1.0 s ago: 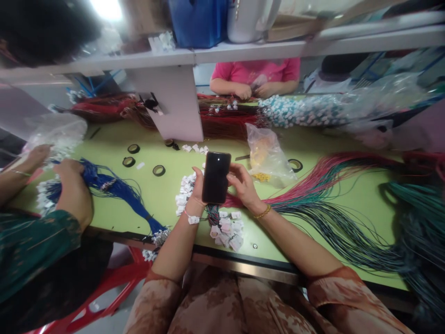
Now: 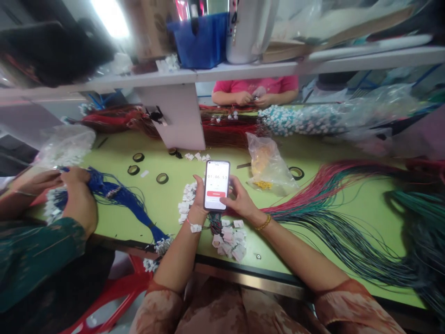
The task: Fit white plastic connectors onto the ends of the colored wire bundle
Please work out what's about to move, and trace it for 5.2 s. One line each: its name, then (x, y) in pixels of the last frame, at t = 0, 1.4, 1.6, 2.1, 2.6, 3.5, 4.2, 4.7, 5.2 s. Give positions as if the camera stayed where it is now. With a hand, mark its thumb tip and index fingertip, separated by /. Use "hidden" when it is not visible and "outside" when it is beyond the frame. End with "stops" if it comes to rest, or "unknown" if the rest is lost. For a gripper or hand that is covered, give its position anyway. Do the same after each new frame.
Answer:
right hand: (219, 198)/(223, 176) (218, 209)/(224, 172) (218, 209)/(224, 173) (218, 208)/(225, 172) (216, 208)/(225, 172) (216, 208)/(226, 171) (221, 194)/(227, 168) (224, 179)/(226, 176) (228, 177)/(229, 174)

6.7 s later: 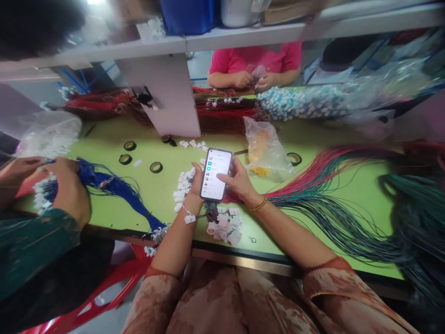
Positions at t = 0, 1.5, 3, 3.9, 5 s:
black smartphone: (216, 175) (204, 167) (160, 151) (144, 147) (123, 155)
left hand: (195, 162)/(222, 159) (180, 159)/(211, 155) (144, 159)/(160, 151) (132, 155)/(143, 145) (109, 162)/(118, 153)
right hand: (215, 175)/(224, 163) (218, 174)/(222, 183) (167, 164)/(172, 163) (151, 162)/(153, 157) (148, 165)/(131, 155)

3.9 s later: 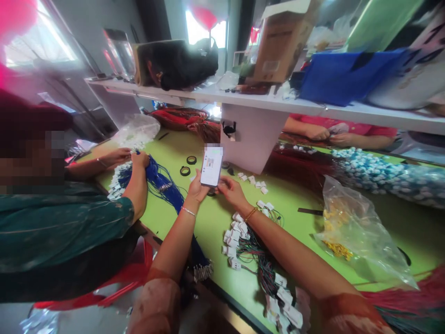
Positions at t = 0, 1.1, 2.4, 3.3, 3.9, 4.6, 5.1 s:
black smartphone: (211, 166) (186, 164) (186, 163) (182, 163) (184, 163) (169, 159) (164, 161)
left hand: (197, 168)/(209, 163) (174, 166)/(183, 161) (175, 165)/(184, 160) (171, 165)/(180, 159) (171, 166)/(180, 161) (156, 164)/(163, 158) (152, 167)/(158, 159)
right hand: (216, 184)/(216, 178) (206, 182)/(196, 168) (198, 179)/(187, 162) (190, 174)/(180, 164) (183, 175)/(178, 170) (204, 199)/(190, 190) (221, 206)/(206, 197)

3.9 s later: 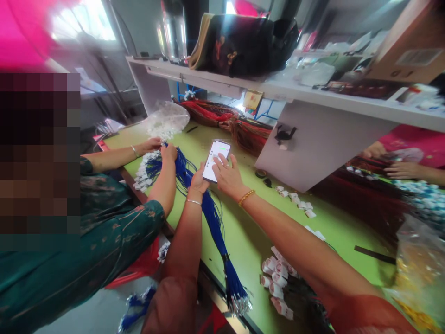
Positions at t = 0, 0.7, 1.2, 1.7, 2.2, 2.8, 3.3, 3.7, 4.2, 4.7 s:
black smartphone: (216, 161) (202, 155) (195, 156) (196, 156) (197, 155) (199, 154) (247, 163) (401, 218) outside hidden
left hand: (203, 163)/(212, 158) (188, 158)/(195, 152) (183, 160)/(190, 152) (184, 160)/(191, 154) (183, 160)/(193, 154) (186, 158)/(194, 152) (232, 163)/(244, 159) (405, 218)/(399, 205) unknown
right hand: (218, 176)/(212, 169) (238, 209)/(224, 195) (264, 224)/(248, 210) (316, 246)/(296, 227) (370, 296)/(377, 274) outside/(413, 313) outside outside outside unknown

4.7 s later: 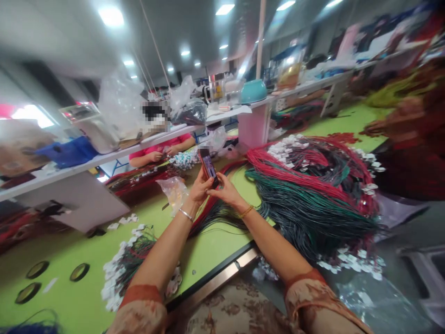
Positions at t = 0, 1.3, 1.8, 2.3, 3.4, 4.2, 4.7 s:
black smartphone: (209, 168) (314, 152) hidden hidden hidden hidden hidden
red, green and black wire bundle with white connectors: (198, 225) (198, 225) (198, 225) (198, 225) (184, 243) (193, 234) (180, 242)
right hand: (206, 192)/(212, 174) (305, 147)/(315, 147) unknown

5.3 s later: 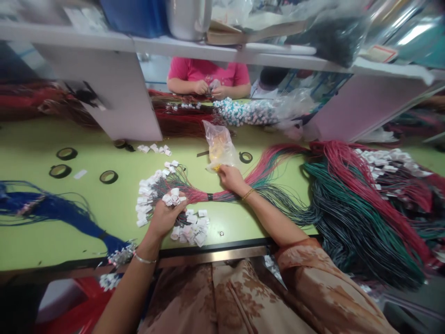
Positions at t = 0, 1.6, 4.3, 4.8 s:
red, green and black wire bundle with white connectors: (211, 197) (221, 197) (219, 201) (219, 201)
left hand: (189, 201)/(184, 197) (185, 203)/(184, 195) (179, 198)/(193, 195) (153, 187)/(171, 173)
right hand: (220, 173)/(219, 173) (188, 196)/(183, 198) unknown

